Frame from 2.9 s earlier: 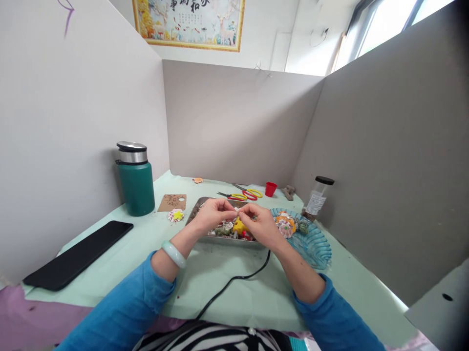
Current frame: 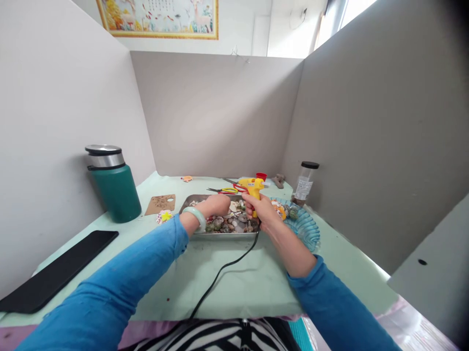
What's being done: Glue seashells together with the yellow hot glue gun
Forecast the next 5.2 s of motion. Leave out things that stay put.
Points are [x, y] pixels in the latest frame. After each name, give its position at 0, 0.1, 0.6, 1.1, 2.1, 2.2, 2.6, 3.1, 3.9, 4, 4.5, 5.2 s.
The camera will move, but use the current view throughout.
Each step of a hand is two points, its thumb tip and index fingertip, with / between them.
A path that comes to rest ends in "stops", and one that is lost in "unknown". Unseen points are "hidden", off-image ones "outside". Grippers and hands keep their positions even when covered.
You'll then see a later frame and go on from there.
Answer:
yellow hot glue gun: [254, 187] [254, 187] [245, 187] [243, 189] [243, 190] [245, 189] [245, 191] [245, 191] [238, 193] [241, 191] [253, 185] [254, 185]
left hand: [226, 213]/[227, 213] [225, 209]/[227, 210] [227, 207]/[227, 205] [231, 208]/[229, 208] [222, 203]/[221, 203] [216, 201]/[215, 201] [217, 209]/[218, 211] [215, 218]/[219, 218] [225, 207]/[222, 206] [220, 207]/[217, 205] [228, 216]/[230, 218] [231, 214]/[234, 213]
right hand: [241, 193]/[246, 197] [241, 194]/[245, 196] [234, 200]/[235, 194] [232, 204]/[233, 196] [232, 203]/[234, 197] [233, 201]/[235, 197] [234, 202]/[236, 198] [233, 203]/[236, 199] [228, 208]/[230, 200] [231, 205]/[232, 199] [241, 197]/[242, 192] [241, 196]/[242, 191]

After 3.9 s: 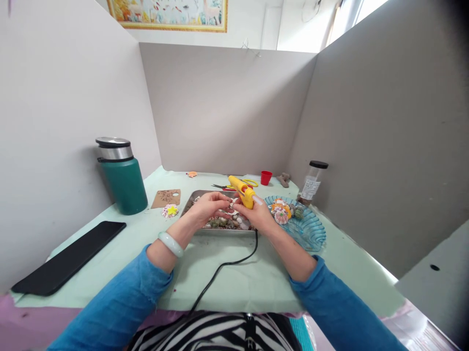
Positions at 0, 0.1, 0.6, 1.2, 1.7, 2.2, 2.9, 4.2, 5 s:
yellow hot glue gun: [244, 190] [247, 188] [259, 183] [261, 183] [259, 183] [258, 183] [258, 183] [253, 185] [252, 185]
left hand: [231, 203]/[228, 202] [225, 203]/[223, 201] [233, 213]/[235, 215] [236, 211]/[238, 210] [233, 216]/[237, 217] unknown
right hand: [234, 205]/[236, 197] [237, 202]/[238, 195] [247, 194]/[248, 190] [247, 193]/[248, 188] [247, 195]/[248, 190] [247, 194]/[247, 190] [247, 195]/[247, 191] [239, 197]/[242, 191] [240, 197]/[241, 192]

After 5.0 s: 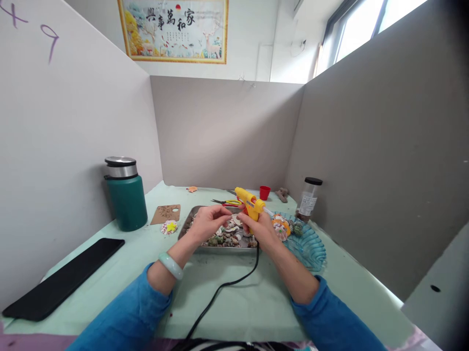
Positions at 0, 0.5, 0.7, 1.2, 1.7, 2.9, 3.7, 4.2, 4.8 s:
yellow hot glue gun: [251, 202] [252, 201] [251, 203] [244, 209] [242, 210] [243, 212] [239, 213] stops
small white seashell: [232, 214] [231, 213] [221, 203] [216, 199] stops
left hand: [231, 217]/[231, 217] [230, 214]/[230, 215] [222, 205]/[221, 205] [217, 200]/[216, 201] stops
right hand: [239, 214]/[240, 209] [242, 211]/[241, 207] [242, 211]/[239, 210] [236, 218]/[234, 217] [233, 221]/[232, 220] stops

